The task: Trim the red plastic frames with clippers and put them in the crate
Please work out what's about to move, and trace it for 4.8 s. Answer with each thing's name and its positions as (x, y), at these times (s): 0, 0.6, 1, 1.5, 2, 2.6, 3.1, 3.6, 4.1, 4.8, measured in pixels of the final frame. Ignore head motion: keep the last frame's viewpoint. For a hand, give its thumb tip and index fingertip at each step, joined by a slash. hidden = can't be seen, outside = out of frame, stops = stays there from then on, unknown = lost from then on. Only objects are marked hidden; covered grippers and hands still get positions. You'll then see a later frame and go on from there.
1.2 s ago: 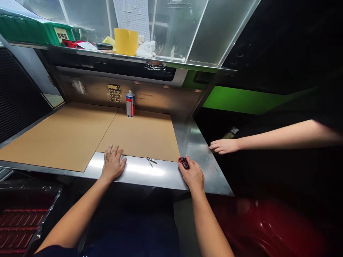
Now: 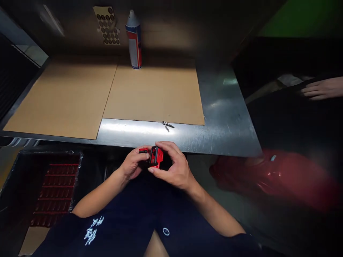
red and black plastic frame: (155, 157) (157, 162) (156, 163) (155, 163) (155, 166) (156, 165) (154, 164) (153, 166) (152, 166) (155, 169)
red and black plastic frame: (144, 151) (143, 159) (143, 165) (143, 169) (142, 171) (142, 169) (141, 172) (141, 171) (141, 171) (144, 174)
left hand: (151, 155)/(153, 151) (153, 159)/(157, 162) (153, 166)/(159, 159) (155, 174)/(157, 158) (152, 175)/(156, 159) (148, 170)/(154, 155) (156, 181)/(152, 149) (156, 179)/(153, 150) (156, 181)/(152, 151) (155, 179)/(156, 153)
right hand: (149, 169)/(154, 144) (150, 174)/(156, 147) (151, 173)/(155, 150) (162, 171)/(163, 154) (165, 167)/(157, 170) (156, 175)/(156, 176) (153, 176)/(150, 178) (153, 177)/(148, 178) (160, 171)/(155, 164) (161, 172)/(157, 168)

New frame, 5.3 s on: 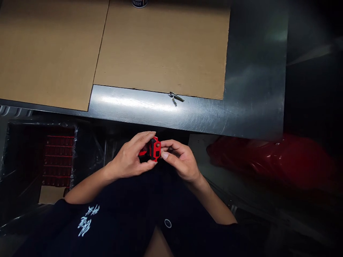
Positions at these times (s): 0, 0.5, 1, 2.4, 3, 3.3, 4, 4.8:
red and black plastic frame: (155, 149) (156, 149) (156, 157) (145, 148) (151, 157) (157, 160) (155, 162) (151, 160)
red and black plastic frame: (143, 153) (141, 156) (140, 160) (133, 153) (137, 160) (142, 161) (141, 164) (138, 161)
metal nail clippers: (176, 98) (176, 98) (176, 98) (176, 98) (175, 132) (166, 166) (165, 170) (160, 167)
left hand: (154, 159)/(158, 133) (153, 155)/(149, 146) (156, 168)/(145, 144) (148, 167)/(147, 134) (153, 170)/(153, 139) (157, 174)/(160, 142) (154, 175)/(159, 145) (153, 173)/(153, 143)
right hand: (161, 153)/(156, 146) (153, 156)/(155, 149) (160, 158)/(153, 149) (172, 125)/(173, 114) (177, 134)/(178, 126) (163, 176)/(162, 174) (162, 179)/(159, 177) (162, 173)/(159, 173)

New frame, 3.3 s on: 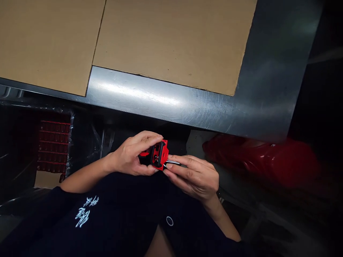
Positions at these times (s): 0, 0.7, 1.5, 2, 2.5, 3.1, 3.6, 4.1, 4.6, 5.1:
red and black plastic frame: (160, 155) (158, 156) (153, 154) (139, 149) (140, 150) (147, 156) (148, 158) stops
red and black plastic frame: (145, 155) (143, 158) (140, 155) (127, 154) (128, 154) hidden hidden hidden hidden hidden
metal nail clippers: (171, 163) (170, 166) (165, 163) (180, 109) (179, 101) stops
left hand: (158, 168)/(167, 136) (156, 170)/(166, 139) (155, 167)/(158, 137) (147, 168)/(137, 135) (147, 167)/(136, 137) (152, 168)/(147, 148) (152, 170)/(149, 149) (151, 173)/(149, 150) stops
right hand: (165, 171)/(165, 170) (163, 174)/(161, 173) (164, 169)/(162, 169) (179, 113)/(180, 115) (177, 107)/(181, 107) (149, 151)/(145, 156) (152, 156)/(149, 165) (153, 159)/(148, 164) (156, 160)/(149, 165) (151, 156)/(148, 165)

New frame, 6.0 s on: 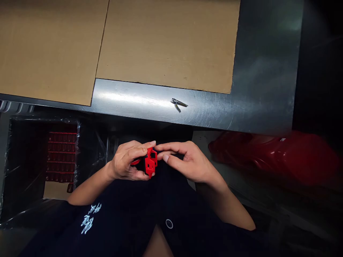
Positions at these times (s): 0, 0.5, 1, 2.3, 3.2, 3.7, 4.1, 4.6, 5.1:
red and black plastic frame: (151, 162) (152, 164) (151, 165) (153, 165) (145, 153) (146, 152) (147, 145) (150, 146) (152, 147)
red and black plastic frame: (136, 163) (137, 164) (137, 165) (139, 164) (134, 155) (136, 155) (137, 153) (139, 151) (140, 151)
left hand: (155, 180)/(151, 149) (157, 180)/(153, 150) (156, 181)/(153, 151) (158, 183)/(156, 151) (148, 177)/(145, 134) (152, 171)/(146, 137) (154, 161)/(143, 132) (156, 156)/(148, 132) (158, 158)/(149, 133)
right hand: (163, 155)/(152, 150) (155, 154)/(155, 167) (156, 157)/(151, 167) (157, 159)/(152, 166) (154, 164)/(151, 164) (148, 167)/(151, 162) (152, 156)/(148, 152) (158, 150)/(148, 150) (159, 150)/(150, 152)

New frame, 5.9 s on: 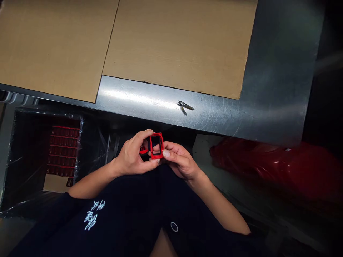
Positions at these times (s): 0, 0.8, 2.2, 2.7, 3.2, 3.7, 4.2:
red and black plastic frame: (156, 146) (159, 143) (50, 159) (68, 184) (51, 181) (65, 182) (65, 182)
red and black plastic frame: (144, 151) (141, 153) hidden hidden hidden (146, 145) (154, 151)
left hand: (159, 158)/(154, 131) (154, 160)/(152, 134) (63, 161)/(59, 157) (70, 181)/(67, 183) (56, 168)/(57, 169) (145, 131)/(147, 129) (154, 141)/(154, 138)
right hand: (162, 151)/(154, 149) (162, 152)/(163, 142) unknown

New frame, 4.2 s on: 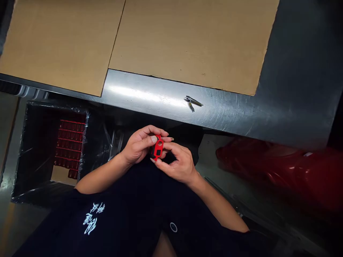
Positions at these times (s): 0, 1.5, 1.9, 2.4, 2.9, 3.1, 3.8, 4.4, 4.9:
red and black plastic frame: (158, 147) (161, 149) (163, 150) (161, 146) (160, 150) (160, 151) (165, 152) (162, 152) (160, 154)
left hand: (159, 136)/(158, 134) (161, 160)/(167, 134) (155, 153)/(169, 131) (164, 165)/(163, 127) (163, 162)/(165, 133) (161, 159)/(163, 134) (166, 172)/(152, 133) (163, 164)/(166, 132) (161, 168)/(163, 137)
right hand: (157, 156)/(157, 149) (171, 158)/(162, 152) (162, 158)/(158, 158) (159, 159)/(156, 158) (167, 153)/(162, 152) (161, 157)/(162, 146) (167, 154)/(162, 146) (164, 150)/(160, 147) (186, 109)/(195, 100)

